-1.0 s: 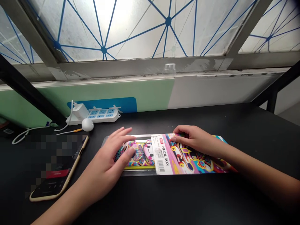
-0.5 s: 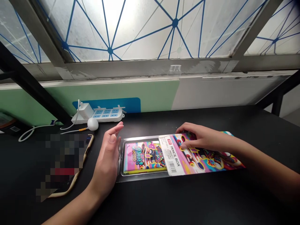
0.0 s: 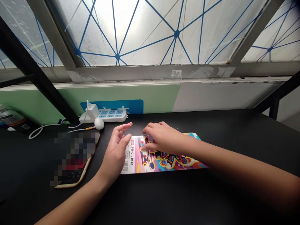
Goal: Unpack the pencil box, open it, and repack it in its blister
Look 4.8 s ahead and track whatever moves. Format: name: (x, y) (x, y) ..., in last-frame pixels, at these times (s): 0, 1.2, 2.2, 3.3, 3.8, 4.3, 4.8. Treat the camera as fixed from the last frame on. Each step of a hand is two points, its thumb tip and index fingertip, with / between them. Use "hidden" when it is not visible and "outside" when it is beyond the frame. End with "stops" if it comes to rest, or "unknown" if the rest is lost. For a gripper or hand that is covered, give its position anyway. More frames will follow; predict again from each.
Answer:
printed cardboard backing card: (162, 154) (161, 163) (162, 162) (163, 138) (159, 144) (158, 145) (163, 146)
left hand: (130, 132)/(132, 126) (143, 158)/(149, 154) (148, 163)/(145, 139) (142, 150)/(143, 144) (142, 156)/(148, 153) (147, 162)/(143, 136) (149, 162)/(145, 136)
right hand: (143, 148)/(146, 137) (181, 159)/(175, 155) (176, 156)/(170, 135) (182, 148)/(177, 140) (172, 157)/(164, 145) (173, 167)/(162, 145) (187, 176)/(169, 147)

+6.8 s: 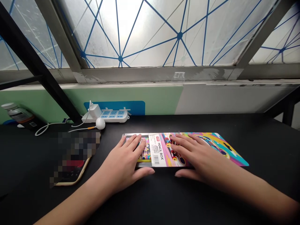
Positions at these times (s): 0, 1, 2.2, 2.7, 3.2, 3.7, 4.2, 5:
colorful pencil box with green sides: (145, 151) (149, 147) (147, 139) (154, 138) (154, 138) (152, 135) (154, 138) (160, 171)
printed cardboard backing card: (195, 150) (205, 147) (197, 196) (168, 175) (162, 170) (161, 164) stops
clear plastic blister tray: (144, 155) (150, 149) (150, 139) (157, 138) (156, 138) (157, 136) (155, 138) (153, 139)
left hand: (151, 170)/(147, 141) (142, 151)/(137, 142) (141, 142)/(146, 135) (149, 143)/(152, 136) (149, 141)/(153, 135) (147, 143)/(152, 134) (149, 142)/(149, 131) (129, 179)/(143, 175)
right hand: (176, 171)/(168, 149) (176, 160)/(168, 147) (166, 213)/(146, 187) (128, 202)/(122, 174) (126, 196)/(123, 173) (143, 150)/(146, 153) (166, 144)/(163, 131) (205, 171)/(196, 166)

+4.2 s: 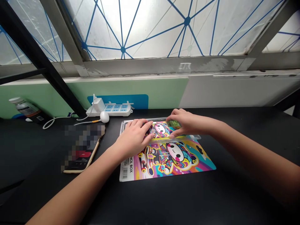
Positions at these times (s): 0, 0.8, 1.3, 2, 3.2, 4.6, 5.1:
colorful pencil box with green sides: (158, 131) (165, 161) (171, 167) (171, 168) (173, 171) (162, 166) (164, 173)
left hand: (153, 134)/(153, 124) (136, 168)/(149, 163) (135, 183)/(137, 157) (133, 180)/(127, 148) (135, 188)/(136, 158) (133, 178)/(126, 147) (126, 173)/(125, 150)
right hand: (169, 137)/(167, 124) (210, 161)/(202, 156) (199, 184)/(198, 159) (202, 179)/(195, 149) (211, 177)/(205, 156) (163, 149)/(162, 151) outside/(195, 210)

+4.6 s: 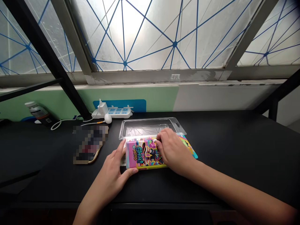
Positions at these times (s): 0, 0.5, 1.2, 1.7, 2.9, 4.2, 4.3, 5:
colorful pencil box with green sides: (156, 154) (157, 158) (158, 153) (156, 139) (146, 124) (141, 132) stops
printed cardboard backing card: (159, 147) (159, 147) (159, 147) (159, 147) (159, 139) (188, 135) (188, 133) (191, 131)
clear plastic blister tray: (151, 129) (151, 129) (151, 129) (151, 129) (148, 124) (143, 131) (143, 131) (143, 133)
left hand: (133, 165)/(127, 140) (127, 159)/(127, 144) (122, 157)/(126, 144) (127, 150)/(123, 133) (145, 132)/(143, 122) (142, 134)/(140, 130) (142, 134)/(141, 128) (143, 136)/(145, 129)
right hand: (157, 141)/(156, 143) (181, 199)/(178, 181) (192, 163)/(184, 139) (187, 150)/(183, 127) (162, 173)/(150, 147) (182, 125)/(188, 131) (183, 124)/(187, 129) (180, 127)/(182, 129)

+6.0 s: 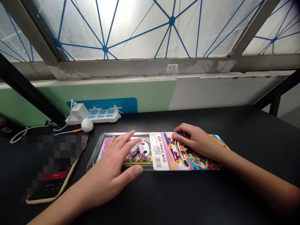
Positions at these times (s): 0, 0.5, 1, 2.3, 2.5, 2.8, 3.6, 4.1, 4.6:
colorful pencil box with green sides: (134, 151) (140, 151) (119, 158) hidden hidden hidden (139, 147) (149, 151) (152, 153)
printed cardboard backing card: (190, 151) (195, 147) (174, 151) (157, 155) (156, 154) (156, 155) (144, 163) (151, 167) (150, 145)
clear plastic blister tray: (134, 151) (140, 152) (118, 161) hidden hidden hidden (139, 150) (149, 153) (152, 153)
left hand: (139, 164)/(142, 142) (104, 125)/(113, 125) (82, 129)/(108, 122) (111, 133)/(108, 123) (113, 141)/(104, 122) (114, 137)/(105, 125) (123, 149)/(127, 138) (137, 162)/(135, 138) (137, 163)/(144, 141)
right hand: (173, 136)/(175, 137) (180, 138)/(179, 130) (151, 144)/(151, 133) (171, 138)/(170, 135) (171, 138)/(172, 136) (172, 138)/(174, 135) (174, 159)/(164, 155) (169, 163)/(161, 138) (168, 148)/(172, 138)

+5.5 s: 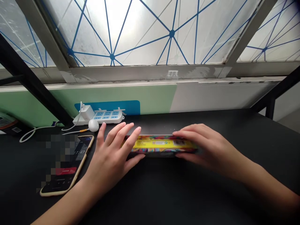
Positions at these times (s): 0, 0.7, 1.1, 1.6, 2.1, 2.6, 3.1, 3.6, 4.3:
colorful pencil box with green sides: (155, 146) hidden hidden (132, 158) (142, 150) (145, 145) (141, 137) (147, 137) (151, 137)
printed cardboard backing card: (155, 136) (150, 149) (153, 149) (172, 147) (190, 147) (197, 142) (227, 134) (189, 197) (158, 169)
clear plastic blister tray: (155, 147) hidden hidden (131, 160) (142, 152) (146, 146) (144, 137) (150, 137) (154, 137)
left hand: (141, 151)/(142, 132) (139, 161)/(144, 157) (148, 171)/(141, 136) (147, 169)/(139, 136) (148, 169)/(140, 138) (143, 161)/(136, 135) (133, 144)/(130, 129) (134, 144)/(137, 134) (135, 146)/(139, 135)
right hand: (180, 151)/(173, 136) (166, 160)/(156, 150) (168, 172)/(154, 149) (185, 160)/(175, 146) (181, 172)/(169, 148) (171, 162)/(159, 141) (195, 130)/(178, 122) outside/(124, 211) (129, 198)/(119, 181)

